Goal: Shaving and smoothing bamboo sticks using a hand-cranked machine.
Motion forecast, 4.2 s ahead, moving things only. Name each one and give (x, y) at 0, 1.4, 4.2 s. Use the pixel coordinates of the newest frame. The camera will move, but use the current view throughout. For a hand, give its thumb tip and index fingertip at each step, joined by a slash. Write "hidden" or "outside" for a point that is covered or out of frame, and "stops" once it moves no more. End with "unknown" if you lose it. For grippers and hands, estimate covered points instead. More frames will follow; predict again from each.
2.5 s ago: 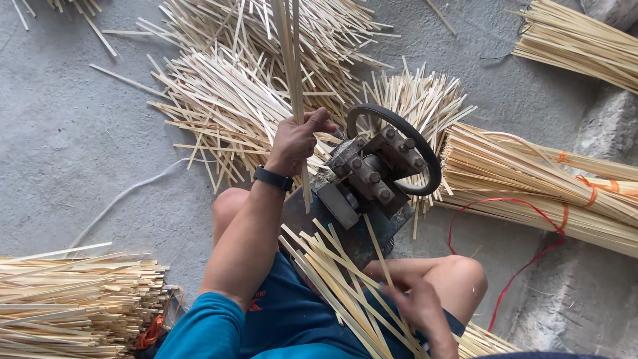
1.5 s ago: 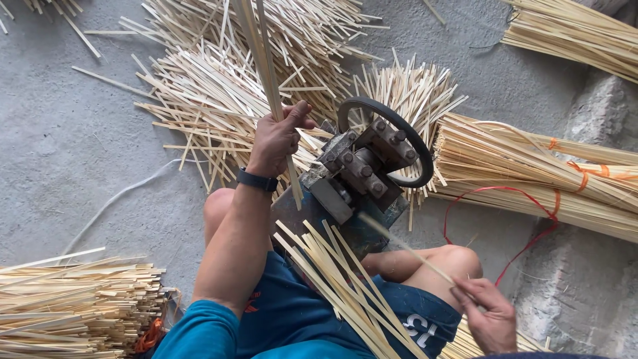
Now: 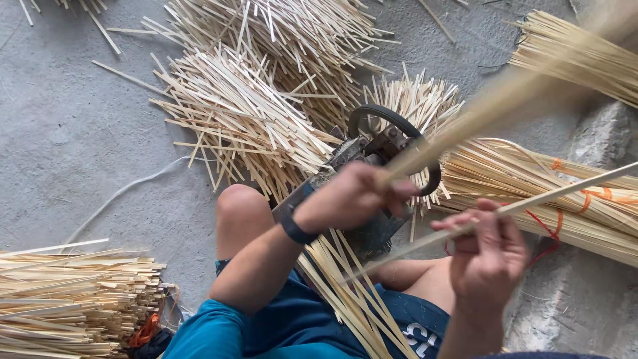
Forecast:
bunch of bamboo strips: (488, 110) (293, 79) (264, 72)
left hand: (398, 188)/(406, 191) (324, 105)/(329, 111) (294, 90)/(303, 100)
right hand: (490, 219)/(478, 206) (380, 308)/(381, 305) (473, 282)/(467, 284)

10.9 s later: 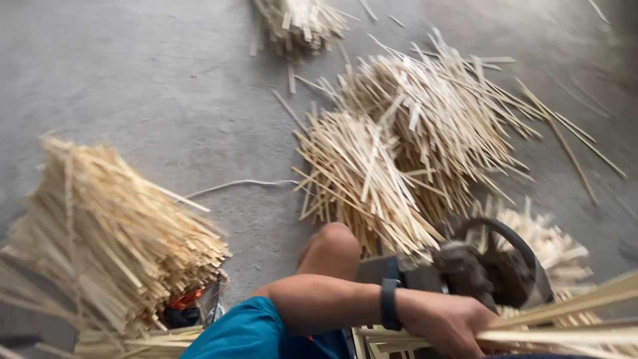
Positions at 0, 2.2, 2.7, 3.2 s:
bunch of bamboo strips: (568, 321) (461, 146) (456, 189) (462, 182)
left hand: outside/(500, 350) (461, 215)/(466, 216) (466, 223)/(462, 228) (466, 222)/(468, 229)

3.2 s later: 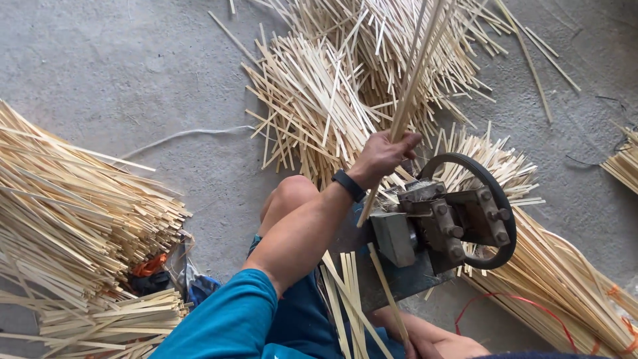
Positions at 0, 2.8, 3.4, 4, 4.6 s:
thin bamboo strip: hidden hidden (455, 343) (406, 181) (402, 60)
left hand: (416, 137)/(418, 144) (373, 211)/(382, 209) (386, 205)/(382, 205) (411, 159)/(411, 166) (371, 130)/(379, 130)
right hand: (412, 329)/(384, 313) (449, 353)/(485, 349) (452, 345)/(460, 337) (423, 332)/(428, 322) outside

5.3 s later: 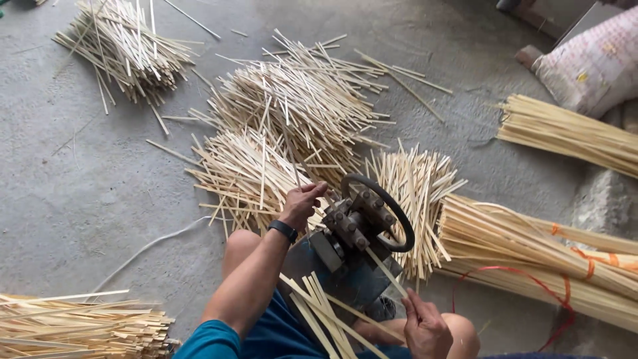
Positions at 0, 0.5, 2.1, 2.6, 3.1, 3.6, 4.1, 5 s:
thin bamboo strip: (292, 155) (258, 84) hidden hidden hidden hidden hidden hidden
thin bamboo strip: (387, 273) (290, 130) hidden hidden hidden hidden hidden hidden
thin bamboo strip: hidden hidden hidden hidden (430, 305) (352, 226) (297, 152) hidden
yellowish bamboo strip: hidden hidden hidden hidden (417, 358) outside outside (422, 357)
left hand: (324, 184)/(327, 188) (310, 162)/(319, 161) (339, 170)/(344, 175) (329, 162)/(334, 166) (300, 178)/(304, 184) (319, 176)/(324, 178) (298, 144)/(309, 143) (292, 182)/(304, 189)
right hand: (405, 301)/(411, 291) (399, 317)/(409, 306) unknown

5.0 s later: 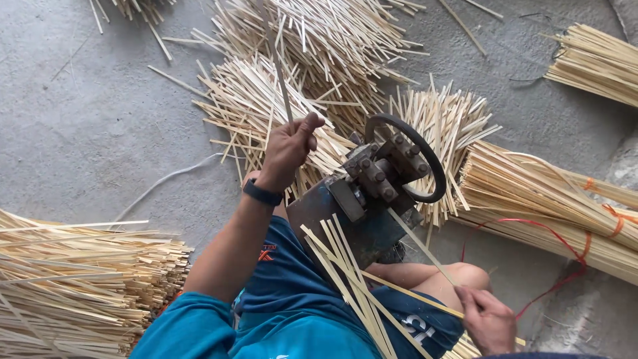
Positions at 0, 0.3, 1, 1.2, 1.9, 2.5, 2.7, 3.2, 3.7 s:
thin bamboo strip: (439, 266) (427, 241) (282, 68) (269, 75) hidden hidden hidden hidden hidden
yellowish bamboo strip: (439, 305) (439, 305) (467, 308) (466, 282) (377, 177) (293, 153) (413, 230) (436, 256) (378, 183)
left hand: (313, 120)/(326, 129) (342, 119)/(344, 123) (302, 85)/(315, 93) (294, 91)/(311, 96) (339, 119)/(342, 118) (316, 95)/(330, 100) (397, 218)/(401, 220) (316, 102)/(329, 113) (344, 125)/(348, 127)
right hand: (463, 286)/(464, 284) (435, 253)/(439, 253) (442, 295)/(444, 288) (466, 288)/(470, 280) (419, 252)/(422, 246) (419, 272)/(427, 257) (418, 255)/(447, 232) (458, 281)/(460, 278) (420, 259)/(423, 255)

